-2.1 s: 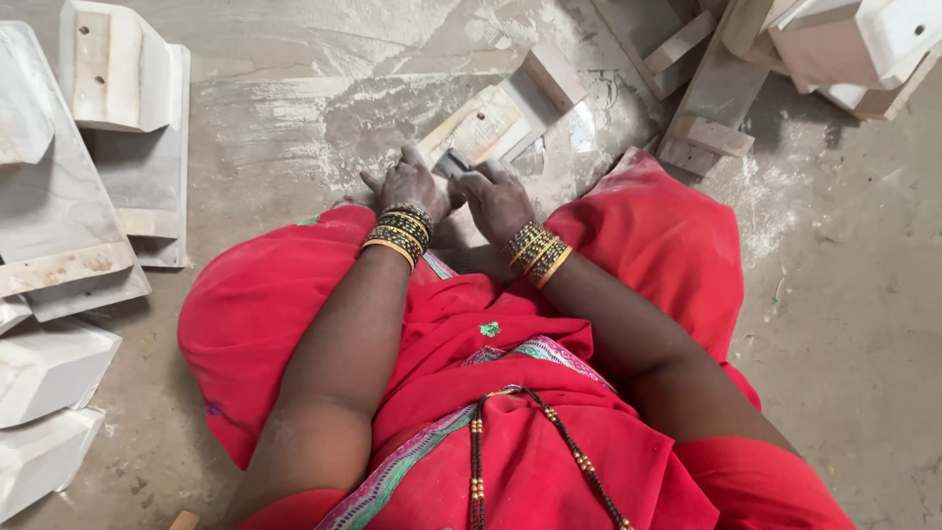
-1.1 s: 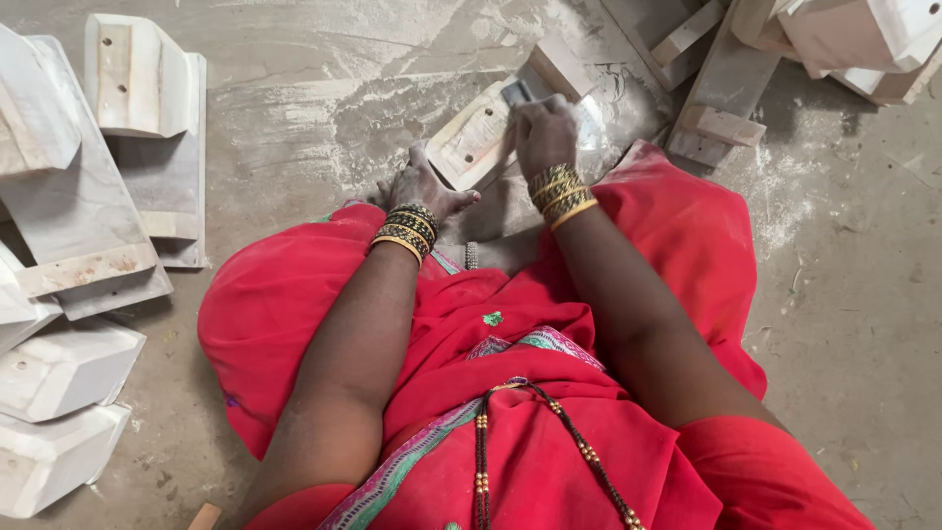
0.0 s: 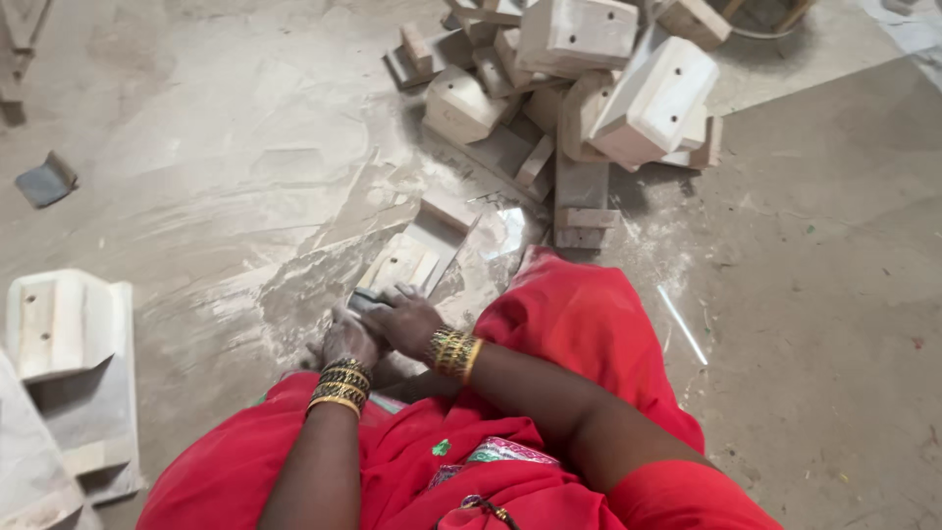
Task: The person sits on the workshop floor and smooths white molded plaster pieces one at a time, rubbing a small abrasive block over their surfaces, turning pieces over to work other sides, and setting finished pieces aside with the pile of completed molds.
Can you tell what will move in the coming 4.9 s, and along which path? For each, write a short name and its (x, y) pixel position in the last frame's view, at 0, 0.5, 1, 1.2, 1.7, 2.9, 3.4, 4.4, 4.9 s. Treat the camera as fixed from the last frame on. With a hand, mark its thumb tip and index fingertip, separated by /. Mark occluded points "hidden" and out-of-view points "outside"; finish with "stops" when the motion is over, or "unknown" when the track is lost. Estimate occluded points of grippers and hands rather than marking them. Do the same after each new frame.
small gray abrasive block: (364, 302) (376, 293) (382, 245) (362, 272) (362, 279) (375, 299) (375, 317) stops
left hand: (398, 329)/(368, 298) (403, 329)/(334, 311) (405, 333)/(335, 313) (404, 330)/(334, 309) (406, 324)/(344, 301) (403, 335)/(341, 301) (382, 328)/(349, 298) (393, 331)/(347, 301) (389, 334)/(356, 298)
right hand: (382, 305)/(380, 295) (391, 297)/(380, 282) (389, 300)/(387, 260) (372, 289)/(373, 260) (381, 297)/(380, 274) (397, 309)/(394, 308) (386, 330)/(372, 320) (389, 333)/(375, 323) (394, 333)/(371, 320)

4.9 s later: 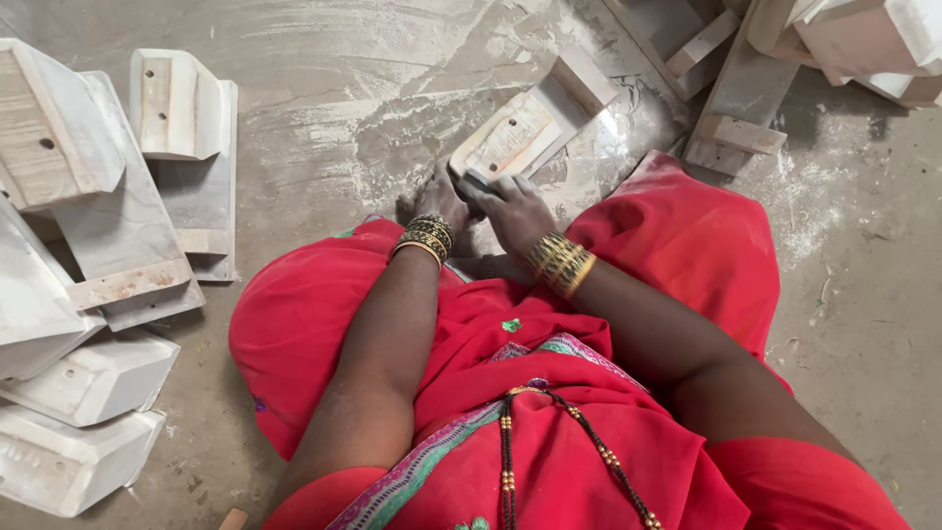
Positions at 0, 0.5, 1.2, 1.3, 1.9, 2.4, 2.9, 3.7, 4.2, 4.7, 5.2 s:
white molded piece on a flat base: (528, 121) (530, 121) (522, 125) (522, 126) (521, 126) (520, 127) (515, 129) (491, 112) (509, 123) (513, 120) (523, 119)
small gray abrasive block: (473, 183) (476, 176) (525, 123) (537, 115) (463, 184) (458, 186) (545, 107) (483, 126) (508, 126) (477, 143) (496, 99)
left hand: (472, 205)/(448, 159) (472, 197)/(442, 159) (494, 209)/(436, 159) (494, 207)/(436, 156) (489, 211)/(447, 157) (481, 215)/(448, 160) (493, 197)/(445, 135) (488, 179)/(437, 139) (507, 212)/(457, 141) (500, 220)/(446, 158) (479, 209)/(459, 189)
right hand: (484, 203)/(464, 184) (486, 201)/(464, 179) (532, 147)/(529, 152) (535, 145)/(526, 151) (494, 188)/(488, 190) (485, 195)/(482, 194) (539, 130)/(548, 121) (493, 140)/(494, 136) (519, 141)/(519, 133) (490, 148)/(492, 149) (502, 128)/(504, 133)

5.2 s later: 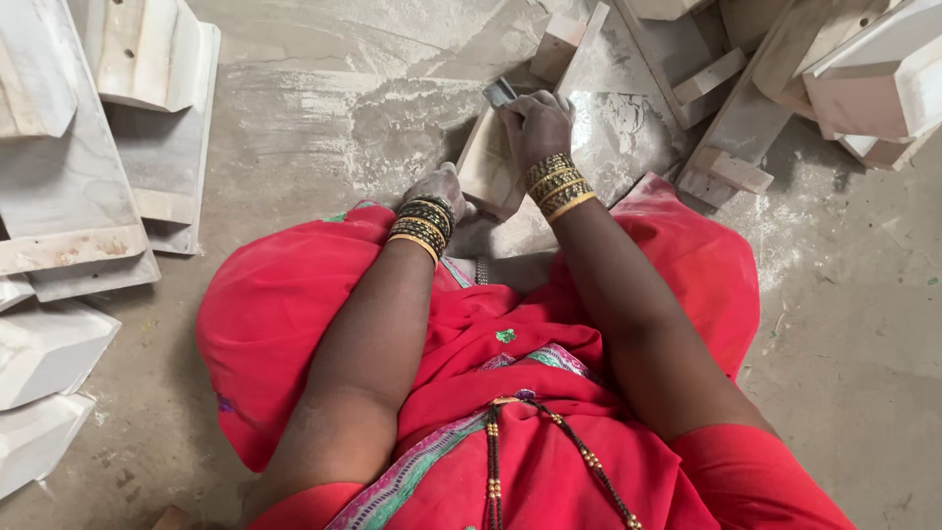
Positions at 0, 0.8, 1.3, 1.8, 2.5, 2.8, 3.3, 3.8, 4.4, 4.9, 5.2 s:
small gray abrasive block: (500, 94) (503, 98) (469, 139) (469, 152) (483, 150) (499, 111) (480, 119) (451, 150) (482, 104) (501, 92) (466, 159)
left hand: (465, 203)/(445, 180) (532, 214)/(449, 142) (520, 194)/(460, 128) (523, 197)/(470, 143) (525, 203)/(444, 149) (526, 209)/(442, 158) (518, 208)/(449, 147) (497, 206)/(473, 156) (516, 209)/(442, 151) stops
right hand: (502, 125)/(503, 130) (506, 127)/(513, 141) (490, 148)/(494, 160) (490, 145)/(494, 151) (501, 159)/(508, 159) (507, 148)/(508, 156) (496, 146)/(501, 154) (462, 160)/(470, 164) (487, 124)/(493, 126) (504, 119)/(507, 124) (486, 170)/(482, 170)

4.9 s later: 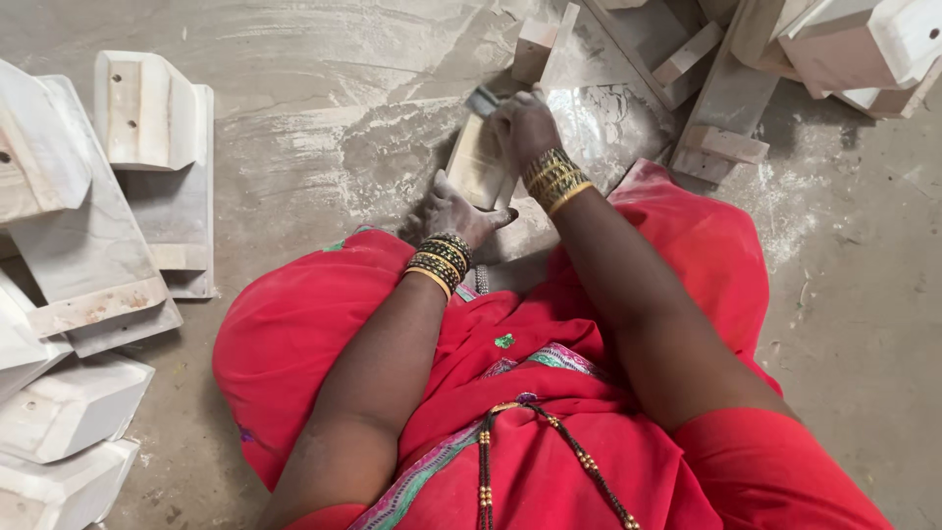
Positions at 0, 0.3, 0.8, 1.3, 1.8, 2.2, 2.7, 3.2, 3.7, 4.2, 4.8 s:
white molded piece on a flat base: (503, 121) (504, 127) (505, 125) (504, 125) (506, 125) (505, 124) (500, 120) (503, 133) (500, 138) (500, 137) (511, 145)
small gray abrasive block: (483, 103) (458, 172) (458, 175) (456, 171) (472, 128) (458, 173) (464, 139) (494, 95) (499, 115) (561, 121) (553, 111)
left hand: (516, 215)/(430, 168) (516, 214)/(430, 168) (515, 210)/(419, 160) (517, 206)/(424, 156) (515, 214)/(417, 164) (514, 210)/(418, 162) (514, 211)/(418, 157) (474, 190)/(470, 170) (461, 165)/(459, 166) (473, 183)/(419, 130) (456, 199)/(442, 141)
right hand: (490, 128)/(493, 132) (479, 179)/(476, 180) (471, 188)/(481, 193) (479, 171)/(481, 179) (477, 156)/(486, 163) (478, 175)/(485, 180) (481, 155)/(483, 162) (489, 128)/(494, 88) (508, 142)/(515, 98) (562, 117)/(571, 104) (555, 115)/(565, 91)

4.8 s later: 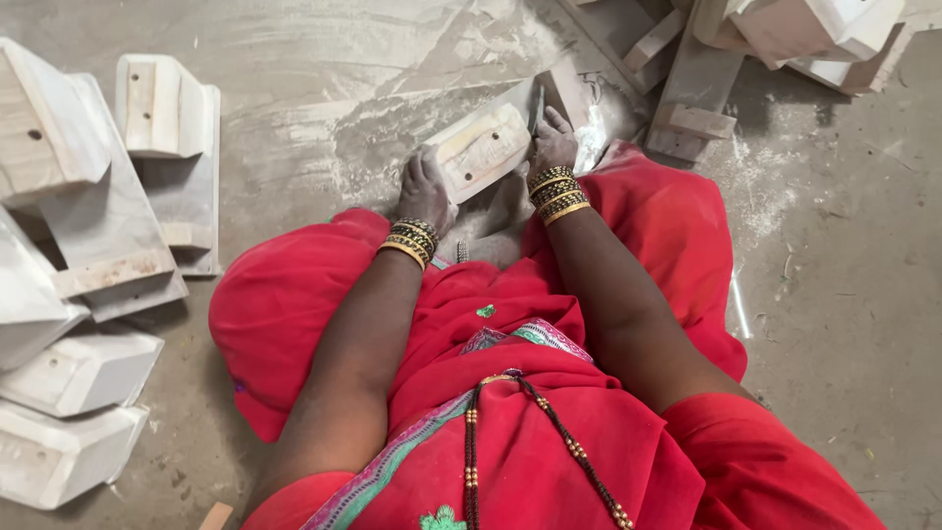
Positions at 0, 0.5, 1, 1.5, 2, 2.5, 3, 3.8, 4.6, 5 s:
small gray abrasive block: (537, 106) (514, 117) (524, 130) (524, 139) (520, 138) (535, 137) (479, 132) (479, 143) (448, 182) (448, 182)
left hand: (446, 190)/(431, 136) (475, 202)/(437, 149) (466, 195)/(446, 174) (477, 196)/(394, 105) (470, 192)/(416, 103) (468, 200)/(420, 121) (454, 202)/(404, 124) (457, 205)/(422, 137) (451, 199)/(418, 134) (463, 203)/(419, 136)
right hand: (539, 109)/(548, 87) (528, 112)/(525, 95) (533, 125)/(529, 107) (533, 131)/(530, 110) (535, 134)/(537, 107) (572, 111)/(575, 95) (485, 136)/(493, 123) (481, 148)/(490, 140) (463, 178)/(467, 181) (469, 175)/(458, 168)

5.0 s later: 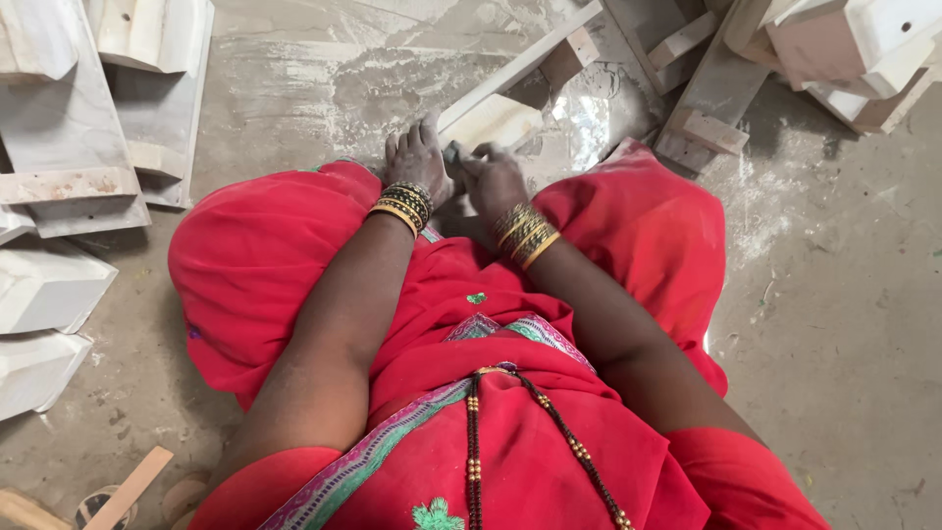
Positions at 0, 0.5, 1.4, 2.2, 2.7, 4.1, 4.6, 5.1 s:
small gray abrasive block: (453, 153) (494, 114) (518, 102) (529, 106) (480, 133) (481, 134) (525, 104) (527, 95)
left hand: (465, 178)/(431, 98) (459, 182)/(430, 110) (477, 188)/(433, 111) (478, 190)/(429, 114) (471, 190)/(415, 119) stops
right hand: (476, 150)/(466, 140) (486, 127)/(493, 122) (499, 124)/(509, 132) (514, 130)/(517, 131) (491, 134)/(495, 131) (494, 145)/(497, 143) (508, 133)/(510, 131) (508, 117)/(517, 116)

